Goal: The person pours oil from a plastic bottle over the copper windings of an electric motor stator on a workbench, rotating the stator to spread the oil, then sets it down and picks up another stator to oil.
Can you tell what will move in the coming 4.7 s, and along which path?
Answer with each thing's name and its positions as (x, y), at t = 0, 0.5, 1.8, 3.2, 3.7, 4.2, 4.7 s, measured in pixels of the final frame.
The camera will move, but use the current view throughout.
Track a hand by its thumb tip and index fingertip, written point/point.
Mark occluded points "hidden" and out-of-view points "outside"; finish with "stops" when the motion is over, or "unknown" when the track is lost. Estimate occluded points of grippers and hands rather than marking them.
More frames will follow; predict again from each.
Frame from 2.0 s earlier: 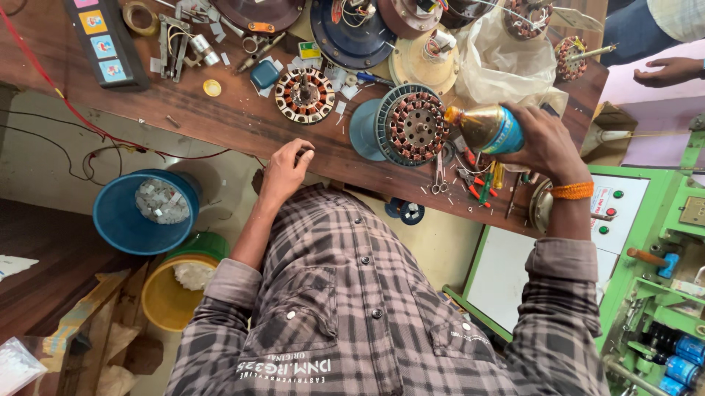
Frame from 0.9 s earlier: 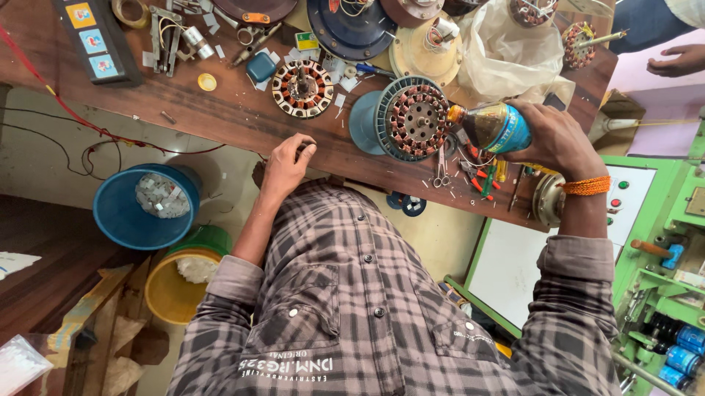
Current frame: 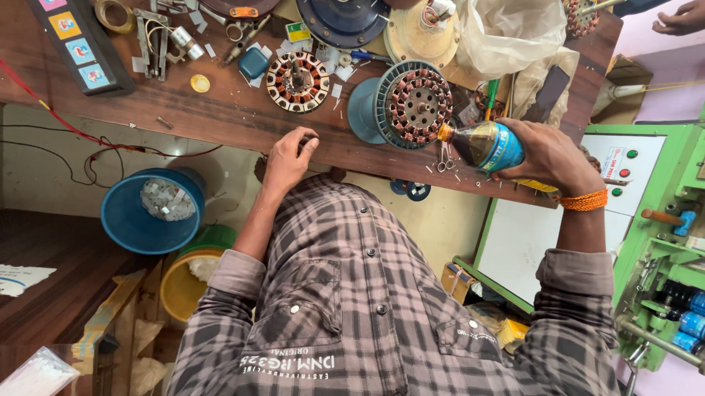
plastic oil bottle with blue label: (486, 145) (494, 135) (497, 80) (489, 102) (425, 185) (440, 138) (440, 138)
left hand: (316, 139)/(312, 135) (313, 132)/(312, 133) (313, 125)/(313, 127) (309, 128)/(312, 131) (344, 118)/(351, 116) (397, 109)/(396, 90) (403, 99)/(399, 90)
right hand: (496, 178)/(496, 118) (505, 165)/(507, 111) (507, 109)/(502, 52) (493, 130)/(495, 76) (407, 205)/(440, 174) (409, 180)/(432, 163) (448, 182)/(446, 175)

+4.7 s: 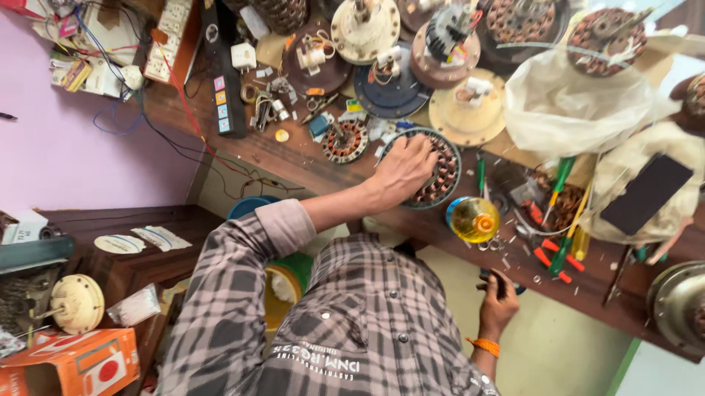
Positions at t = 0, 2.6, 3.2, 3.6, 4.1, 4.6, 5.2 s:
copper-wound stator without shaft: (427, 171) outside hidden hidden hidden hidden hidden
left hand: (422, 169)/(419, 160) (205, 85)/(213, 84) (218, 103)/(223, 102) (295, 163)/(299, 157) (423, 298)/(427, 280) (345, 215)/(335, 188) (410, 216)/(392, 183)
right hand: (492, 270)/(492, 263) outside outside/(597, 384) outside (619, 278)/(625, 271) (627, 267)/(676, 270) outside

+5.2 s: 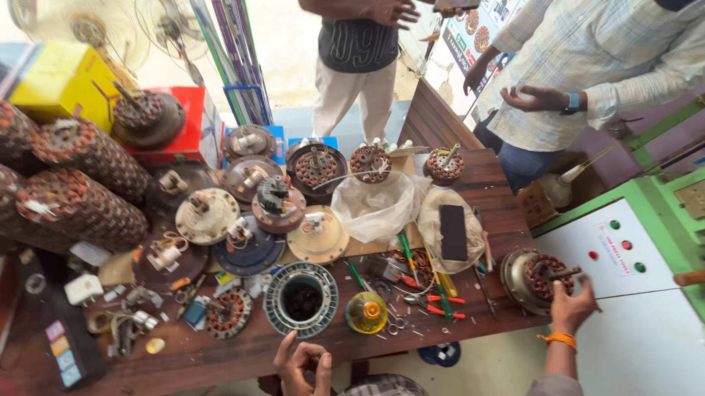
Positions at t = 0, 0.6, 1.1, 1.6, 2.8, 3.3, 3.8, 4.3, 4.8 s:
plastic oil bottle with blue label: (366, 312) (366, 312) (366, 312) (394, 310) hidden hidden outside outside outside
copper-wound stator with steel shaft: (548, 275) (548, 277) (549, 280) (491, 303) (307, 296) stops
small pale yellow bottle cap: (155, 345) (155, 345) (155, 345) (155, 345) (155, 345) (155, 351) (186, 338) (138, 365) outside
left hand: (326, 355)/(294, 335) (373, 328)/(335, 305) (410, 340)/(363, 294) (418, 336)/(384, 286) unknown

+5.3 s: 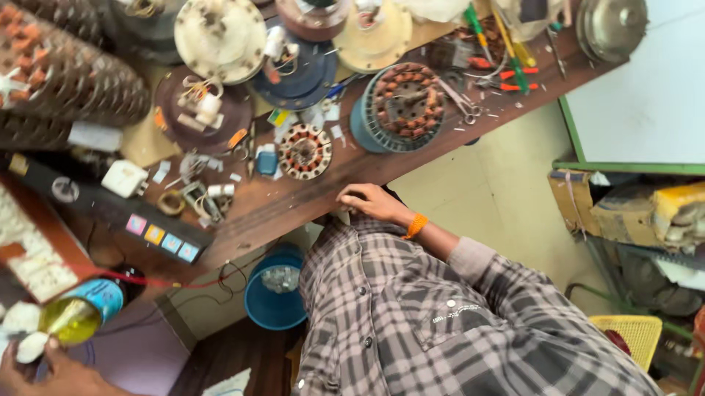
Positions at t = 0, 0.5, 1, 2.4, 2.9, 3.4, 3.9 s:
copper-wound stator with steel shaft: (409, 100) (409, 100) (409, 100) (423, 89) (415, 87) (421, 87) (418, 81)
left hand: (51, 340)/(11, 345) (189, 264)/(187, 259) (414, 176)/(413, 168) (434, 125)/(433, 100) (419, 129)/(429, 89) (432, 127)/(437, 89) (433, 133)/(432, 90)
right hand: (341, 197)/(336, 196) (513, 135)/(501, 139) (534, 90)/(525, 93) (453, 109)/(441, 90) (458, 97)/(434, 75) (448, 111)/(434, 84) (446, 96)/(441, 82)

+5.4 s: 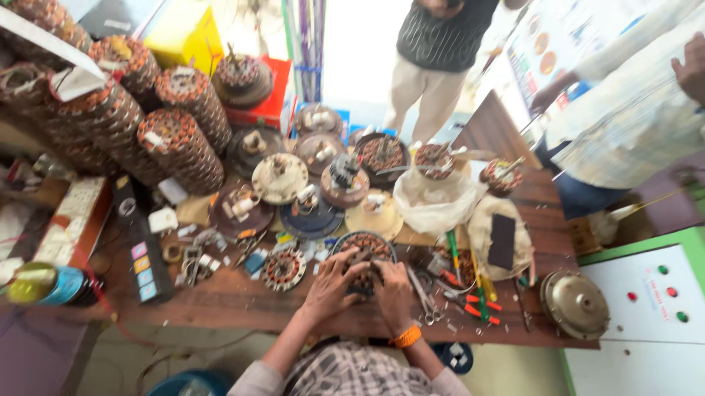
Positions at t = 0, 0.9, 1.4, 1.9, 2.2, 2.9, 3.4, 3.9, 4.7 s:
copper-wound stator with steel shaft: (362, 263) (367, 259) (371, 267) (374, 270) (371, 269) (372, 273) (380, 272) (381, 273) (376, 265)
left hand: (359, 299)/(367, 262) (369, 297)/(376, 258) (367, 301)/(375, 270) (364, 303)/(376, 269) (369, 305)/(374, 272) (370, 301)/(378, 272) (378, 313)/(385, 279) (377, 308)/(384, 286) (377, 298)/(382, 265)
right hand: (374, 273)/(374, 262) (379, 272)/(382, 267) (377, 283)/(380, 280) (382, 278)/(384, 273) (378, 282)/(381, 278) (381, 288)/(381, 290) (389, 289)/(393, 291) (389, 297)/(392, 300) (380, 276)/(381, 273)

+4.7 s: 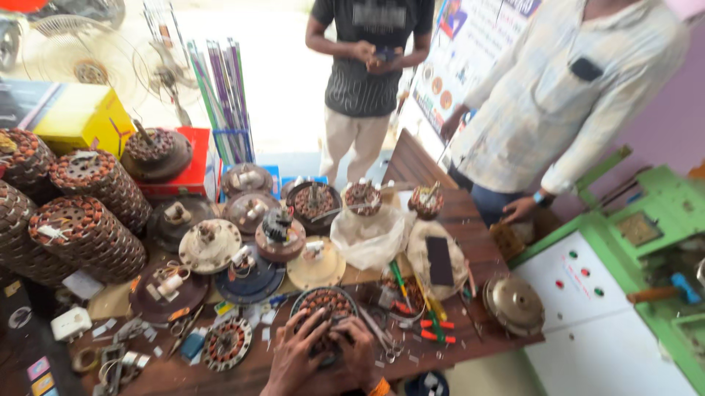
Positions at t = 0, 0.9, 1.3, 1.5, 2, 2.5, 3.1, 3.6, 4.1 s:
copper-wound stator with steel shaft: (325, 319) (322, 322) (324, 319) (324, 321) (322, 319) (321, 325) (323, 327) (309, 344) (288, 355)
left hand: (332, 353)/(331, 317) (327, 356)/(326, 322) (329, 355)/(333, 321) (327, 356)/(331, 319) (327, 354)/(333, 321) (328, 358)/(331, 330) (327, 362)/(332, 323) (315, 376)/(323, 338) outside
right hand: (330, 329)/(331, 326) (332, 326)/(334, 327) (332, 327)/(333, 327) (332, 328)/(333, 328) (333, 334)/(336, 335) (332, 349)/(336, 348) (338, 367)/(341, 366) outside outside

